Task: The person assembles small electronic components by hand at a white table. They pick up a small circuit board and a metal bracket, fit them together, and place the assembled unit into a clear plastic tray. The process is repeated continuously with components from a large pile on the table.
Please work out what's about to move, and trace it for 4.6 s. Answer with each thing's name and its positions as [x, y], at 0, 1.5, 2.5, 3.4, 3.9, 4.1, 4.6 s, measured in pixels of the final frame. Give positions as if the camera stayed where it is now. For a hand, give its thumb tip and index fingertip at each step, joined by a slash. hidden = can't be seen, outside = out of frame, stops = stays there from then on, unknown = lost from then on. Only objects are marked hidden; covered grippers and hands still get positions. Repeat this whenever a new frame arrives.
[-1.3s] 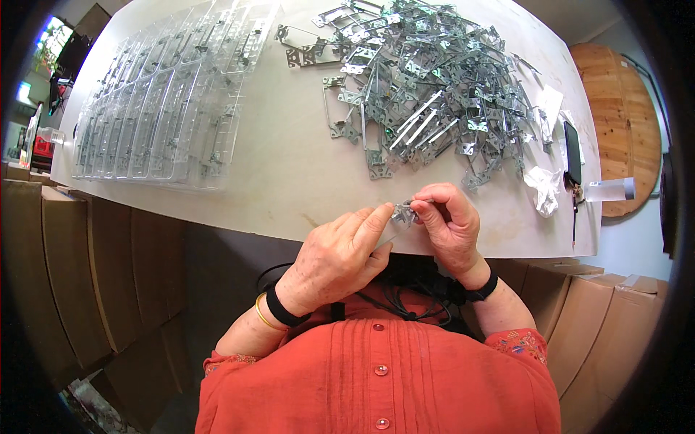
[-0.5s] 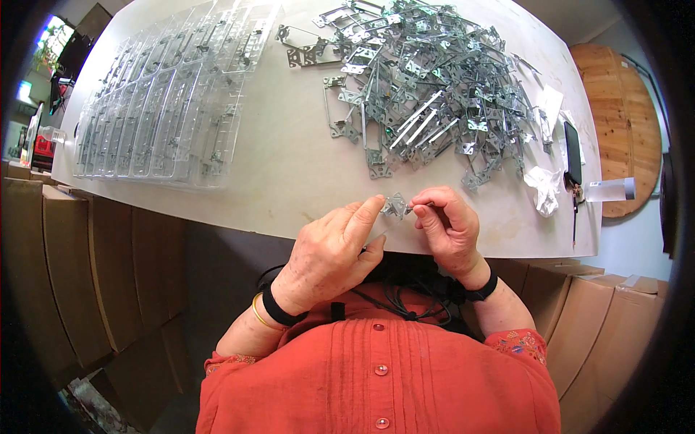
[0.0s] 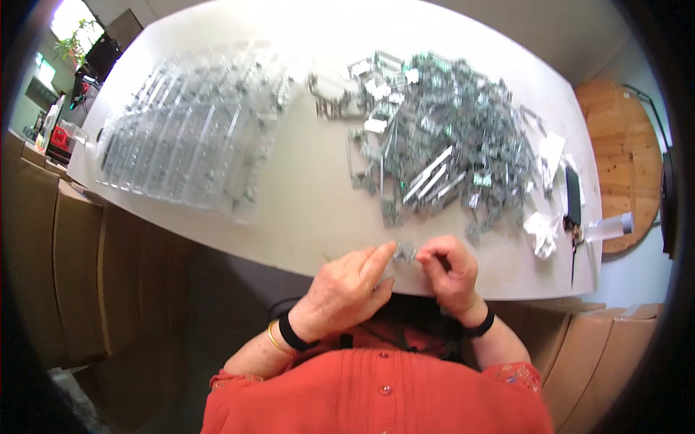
metal frame bracket: [389, 264] [393, 264] [397, 259] [404, 258] [419, 255] [394, 256] [369, 247]
small thin metal tool: [418, 256] [418, 252] [425, 251] [425, 252] [436, 244] [434, 246] [428, 250]
left hand: [383, 280]/[391, 245] [394, 275]/[398, 243] [393, 273]/[397, 239] [399, 262]/[398, 249] [411, 265]/[417, 239] [399, 267]/[399, 231] [357, 262]/[351, 238]
right hand: [419, 256]/[426, 253] [423, 251]/[426, 247] [431, 248]/[436, 246] [435, 250]/[437, 246] [449, 239]/[448, 237] [445, 239]/[444, 238] [438, 246]/[438, 241]

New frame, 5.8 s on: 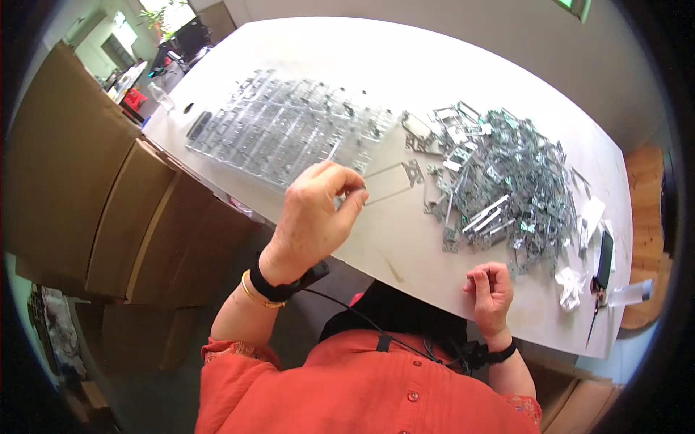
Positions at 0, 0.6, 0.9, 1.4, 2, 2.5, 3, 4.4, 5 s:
metal frame bracket: [386, 182] [242, 75] [250, 79] [269, 75] [245, 84] [242, 87] [246, 86] hidden hidden
left hand: [359, 192]/[354, 186] [234, 86]/[232, 90] [238, 86]/[237, 88] [259, 81]/[256, 82] [262, 88]/[259, 88] stops
right hand: [478, 272]/[479, 272] [475, 266]/[476, 267] [474, 263]/[476, 264] [474, 268]/[476, 270] [475, 268]/[477, 271] [476, 268]/[479, 270] [476, 267]/[478, 270] [468, 288]/[470, 288] [466, 300]/[468, 299]

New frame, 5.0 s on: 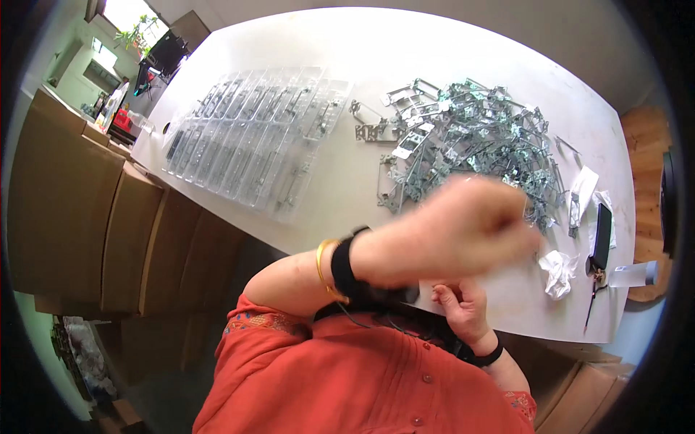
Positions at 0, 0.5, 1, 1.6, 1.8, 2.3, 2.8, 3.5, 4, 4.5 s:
metal frame bracket: [368, 115] [368, 111] hidden hidden hidden [400, 251] [398, 250] [401, 258] [410, 267] [410, 268]
small thin metal tool: hidden hidden hidden hidden hidden [447, 280] [446, 280] [450, 276] [441, 265] [441, 265]
left hand: [526, 240]/[492, 241] [397, 121]/[387, 113] [395, 123]/[398, 119] [403, 203]/[419, 190] [389, 232]/[402, 220] [382, 265]/[395, 253] [384, 254]/[377, 231] [385, 268]/[390, 260] [390, 277]/[399, 260] [391, 277]/[398, 261]
right hand: [434, 293]/[437, 292] [439, 286]/[443, 284] [445, 281]/[447, 280] [447, 278]/[449, 279] [447, 278]/[450, 278] [453, 278]/[454, 275] [450, 282]/[451, 277] [453, 279]/[455, 270] [446, 266]/[450, 262] [445, 267]/[449, 262]

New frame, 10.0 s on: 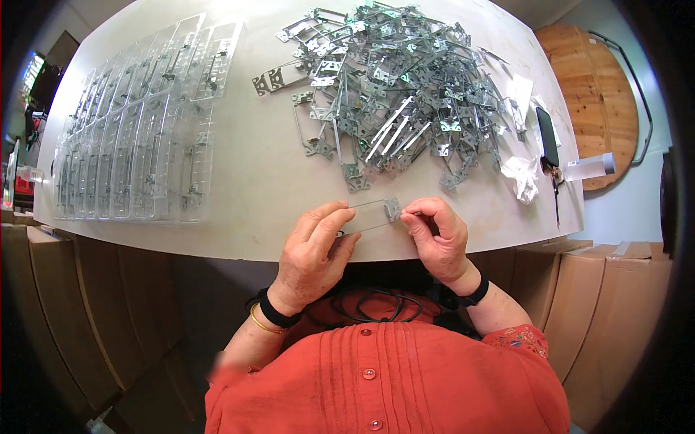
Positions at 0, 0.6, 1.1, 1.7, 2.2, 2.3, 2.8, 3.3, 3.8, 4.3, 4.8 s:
metal frame bracket: [367, 217] [365, 216] [364, 216] [365, 215] [366, 216] [365, 217] [371, 220] [372, 216] [369, 223] [384, 230] [386, 230]
small thin metal tool: [402, 217] [397, 215] [394, 218] [396, 217] [398, 216] [397, 216] [398, 210] [394, 222] [385, 240] [397, 222] [397, 219]
left hand: [351, 235]/[351, 211] [347, 235]/[347, 213] [347, 236]/[346, 213] [346, 235]/[346, 212] [347, 235]/[347, 213] [347, 235]/[347, 212] [350, 234]/[357, 208] [350, 221]/[343, 194] [355, 222]/[351, 197] [372, 225]/[381, 203] [385, 245]/[389, 208]
right hand: [404, 217]/[411, 210] [400, 218]/[406, 211] [400, 218]/[406, 212] [397, 221]/[407, 214] [398, 220]/[406, 212] [399, 220]/[406, 212] [402, 214]/[405, 208] [398, 225]/[402, 219] [388, 242]/[392, 236] [401, 227]/[406, 219] [399, 224]/[406, 216]

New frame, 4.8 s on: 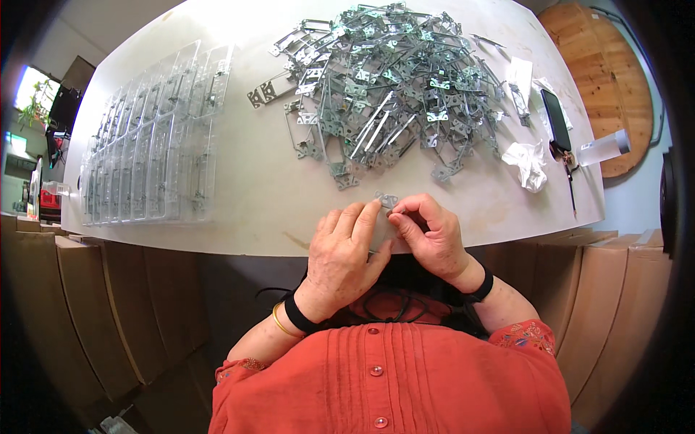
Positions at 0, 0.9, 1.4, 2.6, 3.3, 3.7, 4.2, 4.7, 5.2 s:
small thin metal tool: [390, 214] [406, 197] [397, 196] [394, 202] [393, 200] [393, 201] [392, 201] [391, 200] [401, 204]
right hand: [393, 219]/[399, 210] [412, 200]/[413, 191] [403, 197]/[404, 187] [398, 201]/[400, 193] [396, 201]/[399, 193] [396, 201]/[399, 195] [397, 203]/[399, 195] [395, 200]/[396, 195] [404, 200]/[407, 193]

